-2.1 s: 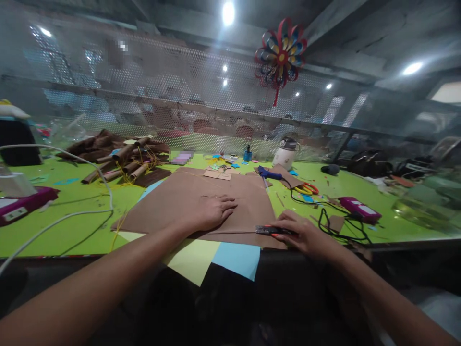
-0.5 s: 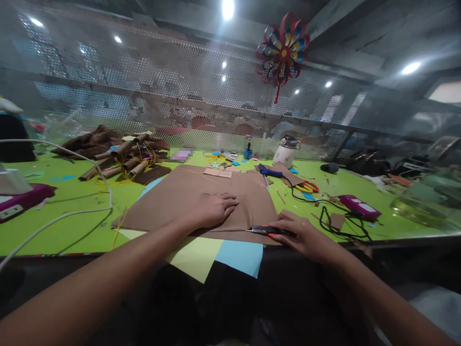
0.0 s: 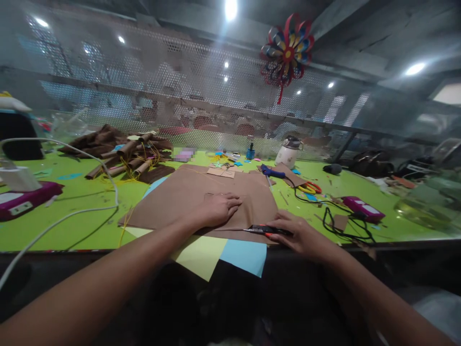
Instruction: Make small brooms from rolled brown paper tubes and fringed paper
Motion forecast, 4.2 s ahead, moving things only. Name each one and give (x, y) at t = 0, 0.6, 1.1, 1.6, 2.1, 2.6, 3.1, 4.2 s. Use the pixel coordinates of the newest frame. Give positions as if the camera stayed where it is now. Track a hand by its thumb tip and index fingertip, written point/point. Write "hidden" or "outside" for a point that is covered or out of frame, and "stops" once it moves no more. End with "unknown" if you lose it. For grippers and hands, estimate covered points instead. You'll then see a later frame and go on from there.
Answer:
red and black utility knife: (267, 230) (264, 232) (259, 231) (255, 233) (249, 233) (240, 234) (233, 235) (264, 183)
brown paper sheets: (236, 215) (236, 217) (234, 217) (235, 217) (233, 218) (230, 218) (229, 217) (227, 214)
left hand: (239, 207)/(244, 203) (240, 208)/(244, 204) (239, 208)/(243, 204) (239, 208)/(244, 204) (239, 207)/(244, 205) (238, 207)/(244, 205) (239, 208)/(244, 206) (230, 205)/(227, 194)
right hand: (274, 236)/(265, 230) (271, 237)/(261, 231) (266, 236)/(257, 232) (263, 237)/(256, 235) (261, 237)/(253, 235) (249, 237)/(243, 234) (241, 236)/(233, 233) (266, 189)/(264, 189)

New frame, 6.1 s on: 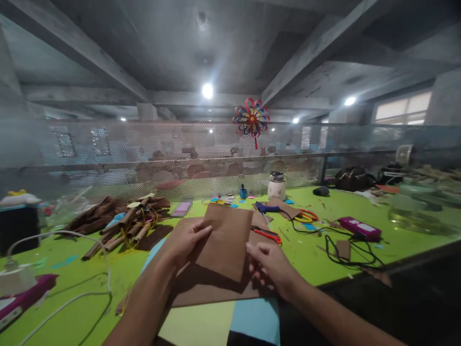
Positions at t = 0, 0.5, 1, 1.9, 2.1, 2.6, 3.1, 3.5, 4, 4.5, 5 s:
red and black utility knife: (267, 235) (256, 230) (280, 245) (279, 252) (279, 253) (277, 249) (278, 246) (277, 252) (278, 250) (281, 249) (286, 265)
brown paper sheets: (225, 242) (218, 254) (221, 264) (225, 279) (225, 281) (225, 279) (227, 278) (228, 280) (229, 281) (229, 281) (234, 273)
left hand: (215, 230)/(220, 225) (219, 229)/(214, 234) unknown
right hand: (248, 241)/(252, 259) (260, 233)/(261, 233) (302, 253)/(294, 247) (300, 260)/(289, 254) (301, 260)/(291, 254) (300, 260)/(290, 249) (300, 258)/(290, 247) (298, 263)/(289, 253) (298, 261)/(289, 251) (300, 258)/(288, 249) (301, 262)/(288, 259)

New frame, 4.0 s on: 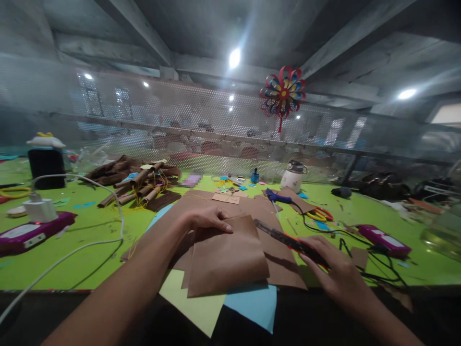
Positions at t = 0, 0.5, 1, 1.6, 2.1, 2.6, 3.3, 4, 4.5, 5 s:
red and black utility knife: (287, 241) (290, 241) (294, 258) (295, 259) (306, 242) (291, 261) (294, 267) (298, 273) (296, 277) (289, 279)
brown paper sheets: (228, 258) (228, 258) (235, 252) (243, 240) (254, 235) (241, 244) (241, 248) stops
left hand: (232, 233)/(229, 235) (234, 233)/(231, 236) (237, 226)/(238, 230) (242, 224)/(241, 224) (247, 206)/(249, 202) (240, 224)/(241, 224) (246, 246)/(252, 236) stops
right hand: (306, 257)/(298, 244) (309, 255)/(298, 243) (311, 259)/(296, 252) (310, 263)/(297, 256) (315, 247)/(296, 238) (302, 267)/(287, 256) (312, 273)/(297, 263) (319, 283)/(304, 272) (314, 284)/(299, 274) (300, 283)/(286, 273)

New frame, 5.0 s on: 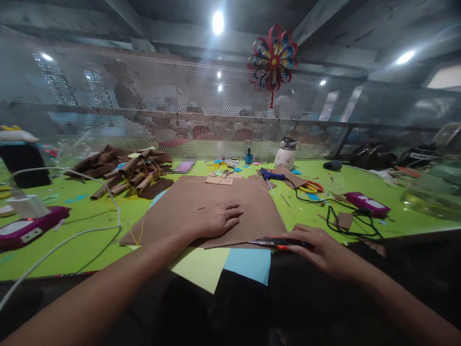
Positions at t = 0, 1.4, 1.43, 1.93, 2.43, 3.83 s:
red and black utility knife: (279, 243) (234, 251) (230, 250) (259, 194) (247, 182) (258, 186)
brown paper sheets: (235, 225) (230, 226) (229, 226) (235, 227) (233, 224) (229, 209)
left hand: (239, 220)/(246, 212) (238, 221)/(246, 217) (238, 221)/(246, 217) (235, 216)/(241, 207) (229, 217)/(218, 208) (218, 200)/(221, 197)
right hand: (289, 245)/(277, 239) (243, 253)/(234, 247) (242, 254)/(233, 248) (270, 206)/(266, 199) (255, 185)/(254, 181) (241, 185)/(242, 199)

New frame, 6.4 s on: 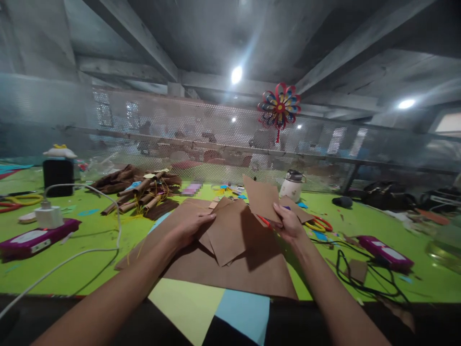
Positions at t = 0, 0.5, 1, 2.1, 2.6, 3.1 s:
brown paper sheets: (227, 232) (212, 203) (191, 191) (233, 220) stops
cut brown paper piece: (261, 199) (272, 199) (254, 206) (238, 217) (235, 226) (232, 222)
left hand: (218, 218)/(221, 223) (201, 206)/(200, 203) (187, 201)/(181, 197) (219, 220)/(220, 213) (215, 208)/(221, 206) (224, 218)/(228, 213)
right hand: (271, 205)/(271, 209) (283, 205)/(284, 209) (267, 212)/(266, 211) (252, 212)/(251, 226) (246, 220)/(250, 222) (244, 217)/(243, 213)

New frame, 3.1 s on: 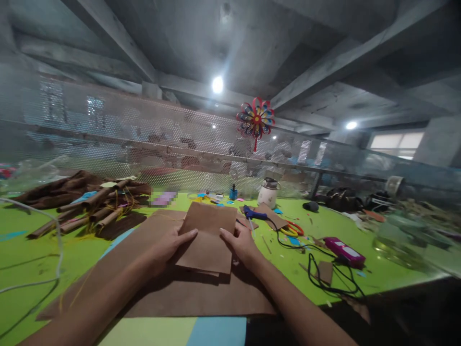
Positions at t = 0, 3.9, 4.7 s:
red and black utility knife: hidden (246, 230) (231, 220)
brown paper sheets: (207, 238) (275, 239) (275, 239)
cut brown paper piece: (208, 236) (218, 251) (208, 247)
blue hot glue gun: (254, 213) (276, 227) (277, 232)
left hand: (199, 233)/(204, 227) (249, 219)/(249, 212) (187, 243)/(182, 245)
right hand: (221, 231)/(220, 225) (283, 232)/(278, 226) (221, 242)/(221, 230)

